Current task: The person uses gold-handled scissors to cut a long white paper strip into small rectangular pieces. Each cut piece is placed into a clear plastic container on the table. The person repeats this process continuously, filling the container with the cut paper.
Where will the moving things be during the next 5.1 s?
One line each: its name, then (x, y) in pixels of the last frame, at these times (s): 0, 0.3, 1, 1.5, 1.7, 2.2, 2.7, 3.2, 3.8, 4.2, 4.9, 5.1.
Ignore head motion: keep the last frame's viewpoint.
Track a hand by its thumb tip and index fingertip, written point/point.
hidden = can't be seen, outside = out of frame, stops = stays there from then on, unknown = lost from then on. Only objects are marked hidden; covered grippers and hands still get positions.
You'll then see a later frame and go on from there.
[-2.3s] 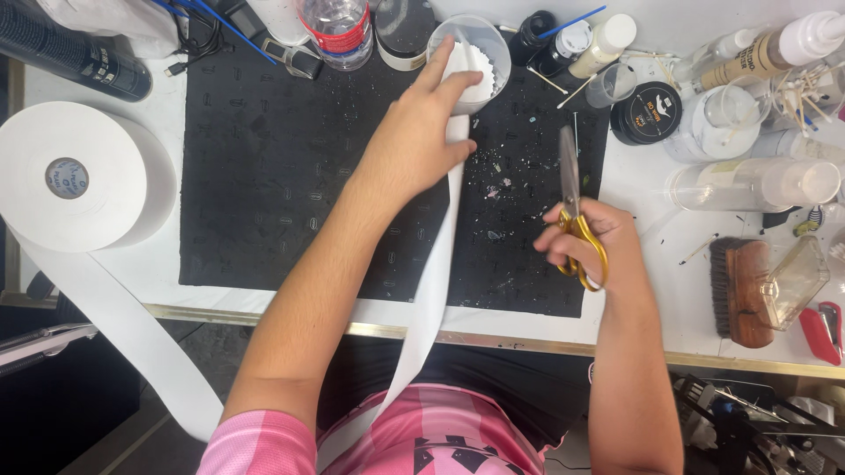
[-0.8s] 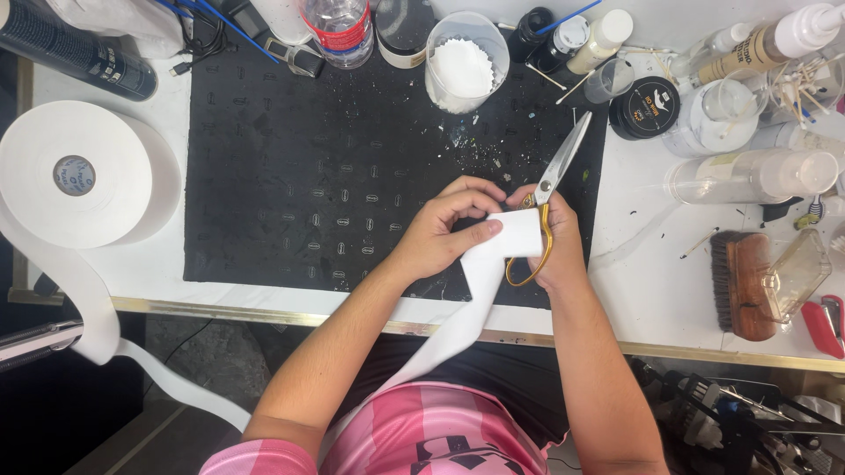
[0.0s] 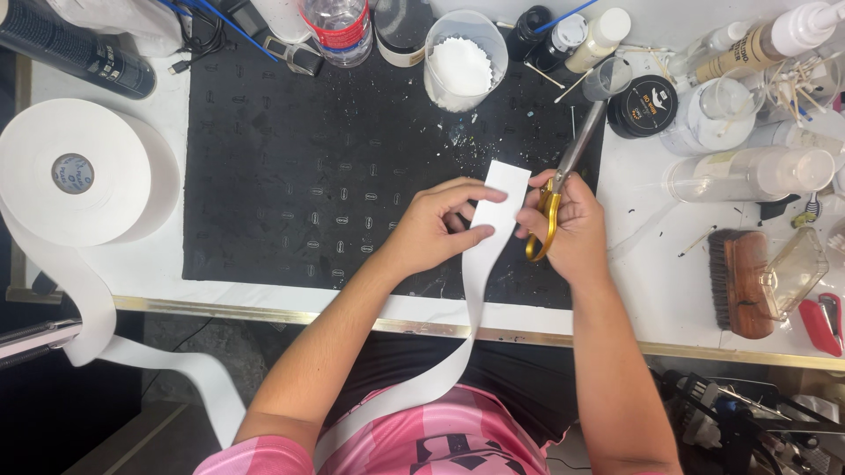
gold-handled scissors: (553, 193) (552, 236) (539, 233) (543, 232) (549, 226) (555, 234) (554, 201) (572, 206) (536, 239) (532, 237) (550, 241) (560, 235)
long white paper strip: (477, 270) (453, 270) (450, 277) (452, 275) (450, 254) (461, 239) (482, 275) (471, 271) (454, 282) (461, 281) (431, 248) (450, 247)
small white paper piece: hidden hidden hidden (499, 177) (483, 130) (470, 50) hidden hidden hidden hidden hidden hidden
small white paper piece: hidden hidden hidden hidden hidden hidden hidden hidden hidden (491, 188) (471, 55) (469, 47)
left hand: (489, 231)/(502, 199) (464, 228)/(485, 172) (467, 245)/(497, 186) (465, 241)/(495, 182) (462, 201)/(482, 130) (471, 136)/(479, 54) (490, 220)/(484, 181) (469, 219)/(481, 182) (469, 247)/(504, 192) (470, 247)/(502, 191) (467, 138)/(477, 47) (466, 135)/(481, 47)
right hand: (518, 216)/(534, 188) (557, 288)/(542, 239) (539, 277)/(527, 245) (540, 271)/(539, 246) (552, 239)/(543, 232) (553, 264)/(543, 248) (514, 219)/(531, 196) (541, 242)/(546, 195) (538, 287)/(533, 252) (529, 281)/(527, 250) (552, 268)/(544, 257) (561, 269)/(544, 246)

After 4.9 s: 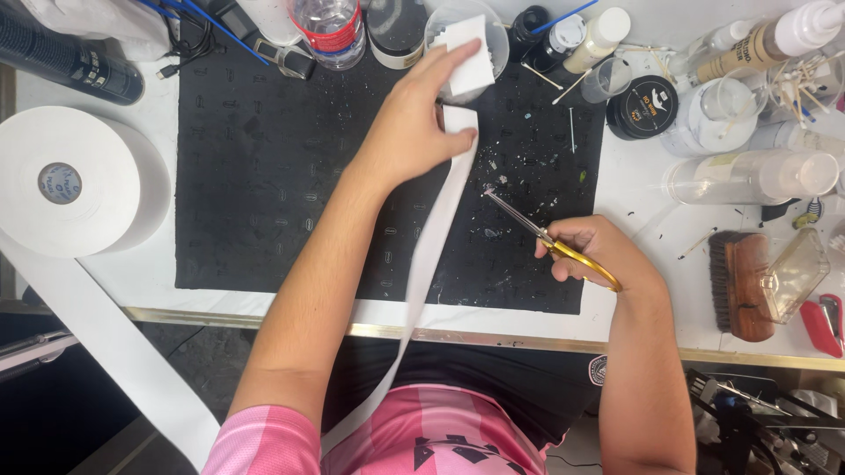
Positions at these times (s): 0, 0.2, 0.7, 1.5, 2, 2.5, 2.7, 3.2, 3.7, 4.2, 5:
gold-handled scissors: (548, 241) (558, 236) (570, 224) (540, 203) (542, 190) (560, 233) (556, 253) (533, 237) (539, 231) (563, 247) (539, 205)
long white paper strip: (429, 251) (448, 248) (458, 257) (480, 282) (485, 283) (446, 271) (446, 276) (435, 275) (452, 277) (440, 240) (482, 279)
small white paper piece: hidden hidden hidden hidden hidden hidden hidden (502, 175) (497, 156) (482, 43) hidden
left hand: (465, 139)/(473, 48) (463, 135)/(478, 47) (452, 129)/(475, 52) (493, 219)/(475, 167) (472, 224)/(466, 213) (462, 210)/(488, 174) (467, 224)/(499, 178) (465, 228)/(496, 175) (464, 212)/(488, 152) (478, 100)/(477, 35) (488, 208)/(484, 151)
right hand: (550, 269)/(543, 258) (559, 270)/(543, 246) (554, 254)/(545, 223) (497, 235)/(516, 201) (500, 206)/(518, 187) (562, 284)/(544, 237) (559, 292)/(538, 257) (525, 282)/(523, 243) (525, 270)/(532, 247) (570, 275)/(545, 254) (496, 224)/(515, 200)

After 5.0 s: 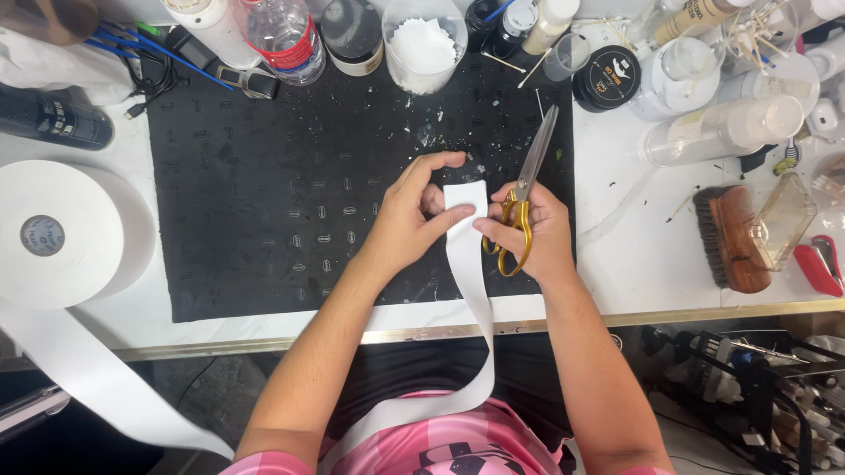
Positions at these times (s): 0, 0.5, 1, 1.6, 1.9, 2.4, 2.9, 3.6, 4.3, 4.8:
gold-handled scissors: (519, 202) (525, 204) (526, 230) (505, 217) (509, 218) (537, 218) (554, 215) (525, 179) (511, 224) (486, 215)
long white paper strip: (471, 280) (462, 267) (416, 279) (396, 279) (397, 277) (394, 273) (421, 260) (438, 290) (401, 282) (396, 286)
small white paper piece: hidden hidden hidden hidden (465, 164) (431, 104) (436, 40) hidden hidden hidden
left hand: (469, 210)/(457, 156) (447, 193)/(453, 188) (454, 207)/(467, 160) (453, 214)/(463, 156) (452, 214)/(463, 156) (439, 177)/(424, 101) (451, 116)/(437, 48) (461, 217)/(442, 158) (429, 223)/(441, 160) (429, 225)/(443, 157)
right hand: (480, 225)/(496, 200) (495, 241)/(508, 201) (530, 275)/(525, 242) (498, 260)/(497, 228) (498, 254)/(505, 234) (530, 235)/(514, 227) (559, 239)/(529, 218) (481, 198)/(497, 176) (511, 273)/(511, 223) (487, 260)/(478, 219)

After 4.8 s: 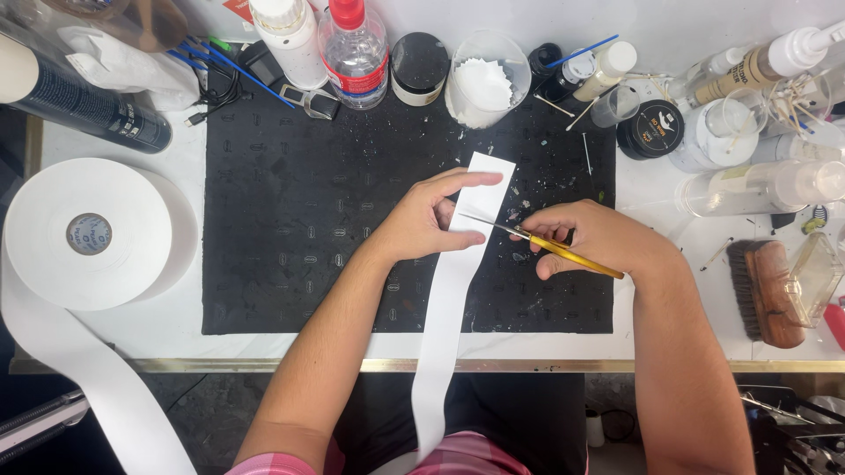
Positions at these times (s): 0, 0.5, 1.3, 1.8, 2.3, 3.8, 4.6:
gold-handled scissors: (532, 237) (533, 230) (532, 233) (557, 230) (564, 224) (555, 232) (539, 217)
long white paper strip: (445, 303) (441, 303) (441, 305) (438, 279) (496, 263) (428, 289) (430, 290)
small white paper piece: hidden (490, 183) (488, 182) (483, 84) (491, 80) (474, 60) (474, 60)
left hand: (480, 244)/(499, 179) (479, 246)/(503, 182) (476, 246)/(500, 177) (490, 163)/(487, 75) (489, 158)/(494, 83) (472, 218)/(489, 159) (473, 220)/(492, 160)
right hand: (534, 282)/(521, 241) (534, 270)/(524, 236) (532, 271)/(530, 244) (580, 258)/(539, 240) (581, 248)/(541, 231) (552, 276)/(537, 235) (534, 258)/(530, 228)

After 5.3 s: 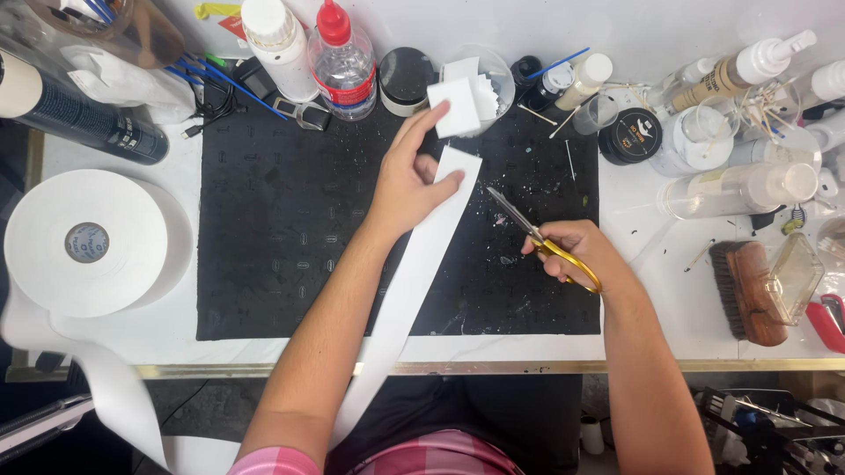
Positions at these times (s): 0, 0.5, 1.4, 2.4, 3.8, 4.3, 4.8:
gold-handled scissors: (540, 240) (556, 243) (545, 208) (538, 233) (556, 251) (559, 229) (551, 200)
long white paper strip: (411, 280) (485, 293) (452, 294) (428, 300) (449, 277) (491, 303) (466, 296)
small white paper piece: (454, 107) (477, 83) hidden hidden hidden hidden hidden
left hand: (461, 180)/(450, 104) (472, 167)/(485, 102) (474, 215)/(456, 207) (478, 236)/(490, 181) (487, 148)/(488, 81) (490, 209)/(501, 142) (491, 231)/(493, 203)
right hand: (536, 272)/(529, 254) (561, 272)/(537, 251) (514, 229)/(525, 207) (535, 277)/(528, 242) (572, 281)/(542, 263) (535, 247)/(535, 223) (514, 216)/(531, 195)

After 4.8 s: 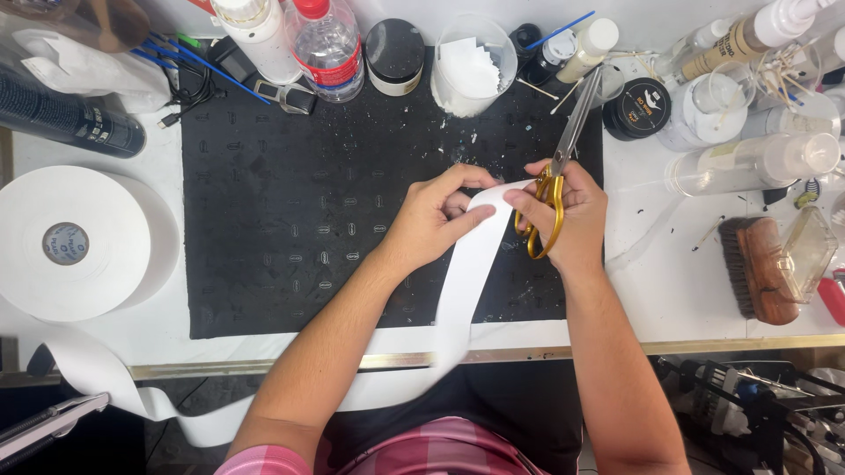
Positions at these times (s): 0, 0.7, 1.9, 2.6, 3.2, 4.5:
gold-handled scissors: (552, 178) (549, 241) (542, 226) (558, 231) (551, 189) (532, 222)
long white paper strip: (463, 280) (433, 289) (434, 291) (488, 272) (470, 288) (424, 284)
small white paper piece: hidden hidden (495, 168) (466, 57) hidden hidden
left hand: (489, 212)/(490, 183) (474, 221)/(489, 169) (474, 231)/(492, 169) (477, 131)/(483, 69) (501, 213)/(490, 172) (471, 223)/(490, 163)
right hand: (513, 195)/(531, 173) (551, 289)/(532, 244) (537, 267)/(537, 238) (563, 263)/(543, 240) (512, 203)/(527, 183) (528, 273)/(519, 226)

